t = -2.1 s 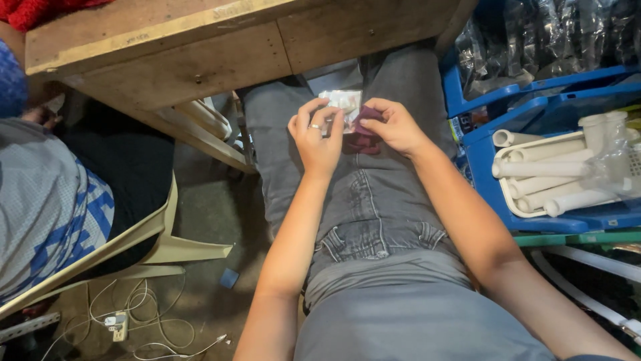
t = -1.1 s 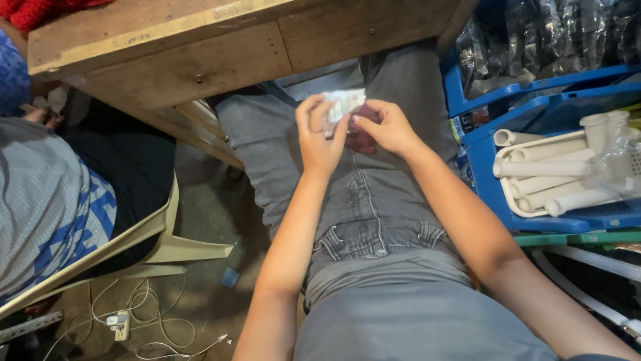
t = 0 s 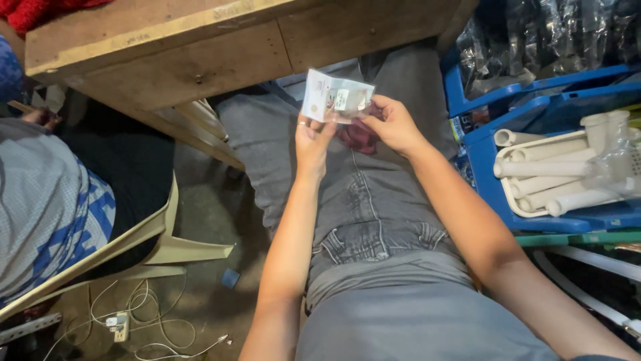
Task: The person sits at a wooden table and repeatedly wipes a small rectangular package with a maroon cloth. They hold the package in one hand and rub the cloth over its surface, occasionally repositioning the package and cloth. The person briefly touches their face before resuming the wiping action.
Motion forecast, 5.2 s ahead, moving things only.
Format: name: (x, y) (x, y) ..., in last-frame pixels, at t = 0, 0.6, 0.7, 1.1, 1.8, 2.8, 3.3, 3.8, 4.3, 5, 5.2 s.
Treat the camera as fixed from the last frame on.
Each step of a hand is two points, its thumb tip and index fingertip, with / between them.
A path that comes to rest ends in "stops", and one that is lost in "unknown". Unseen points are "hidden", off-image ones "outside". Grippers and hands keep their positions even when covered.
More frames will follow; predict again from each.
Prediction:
small clear plastic package with white card: (338, 98) (332, 102) (336, 102) (338, 105) (326, 107) (347, 127) (357, 131) (353, 128) (342, 117) (352, 113) (344, 111)
maroon cloth: (360, 133) (371, 120) (368, 126) (366, 133) (368, 127) (371, 136) (373, 133) (373, 140) (363, 142) stops
left hand: (332, 119)/(318, 100) (331, 116)/(327, 110) (335, 117)/(330, 110) (326, 112)/(328, 105) (314, 114)/(314, 104) (350, 137)/(350, 122) (371, 158)/(361, 119) (359, 148)/(341, 113) (346, 138)/(329, 109) (357, 138)/(339, 109) (350, 134)/(331, 105)
right hand: (360, 117)/(355, 106) (383, 95)/(371, 102) (375, 102)/(369, 112) (357, 121)/(357, 121) (378, 102)/(367, 109) (373, 124)/(363, 131) (360, 131)/(358, 132) (360, 137)/(356, 128) (354, 139)/(359, 136) (363, 125)/(361, 128) (360, 132)/(359, 125)

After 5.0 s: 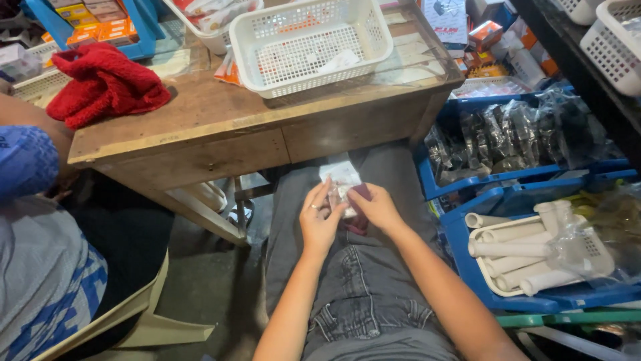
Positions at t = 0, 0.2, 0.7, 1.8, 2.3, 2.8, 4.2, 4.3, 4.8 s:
small clear plastic package with white card: (342, 183) (335, 181) (340, 181) (344, 187) (342, 178) (349, 185) (355, 194) stops
maroon cloth: (359, 207) (356, 207) (359, 216) (370, 271) (368, 275) (368, 264) stops
left hand: (346, 205)/(330, 179) (340, 201)/(323, 176) (334, 190)/(325, 172) (345, 207)/(331, 175) (346, 204)/(330, 170) (353, 213)/(338, 177) (350, 205)/(344, 179) stops
right hand: (350, 193)/(349, 195) (348, 199)/(347, 193) (346, 194)/(346, 192) (353, 194)/(354, 182) (349, 200)/(349, 176) (352, 207)/(366, 169) (361, 197)/(365, 181) (362, 195)/(364, 183) (364, 196)/(364, 192)

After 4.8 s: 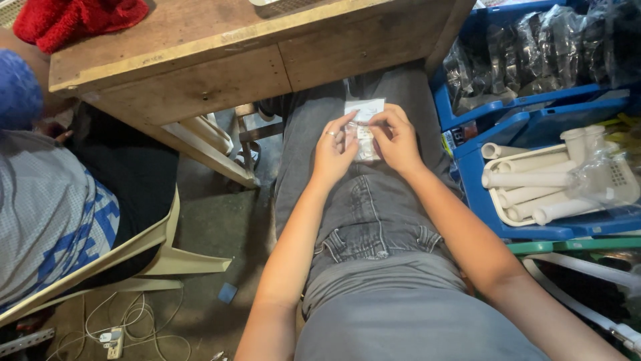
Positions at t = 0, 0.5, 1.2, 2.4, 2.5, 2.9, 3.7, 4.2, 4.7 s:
small clear plastic package with white card: (364, 128) (356, 135) (331, 129) (350, 144) (352, 144) (362, 138) stops
maroon cloth: (365, 150) (365, 150) (365, 150) (372, 128) (374, 125) (389, 121) (378, 125) stops
left hand: (357, 141)/(354, 113) (350, 132)/(345, 119) (327, 127)/(317, 116) (347, 141)/(343, 127) (350, 141)/(346, 126) (362, 136)/(357, 119) (353, 133)/(354, 117) stops
right hand: (371, 128)/(372, 124) (361, 139)/(362, 135) (374, 123)/(370, 113) (356, 143)/(357, 135) (357, 140)/(358, 134) (370, 132)/(367, 127) (362, 133)/(361, 129) (368, 125)/(364, 137) (368, 132)/(363, 135)

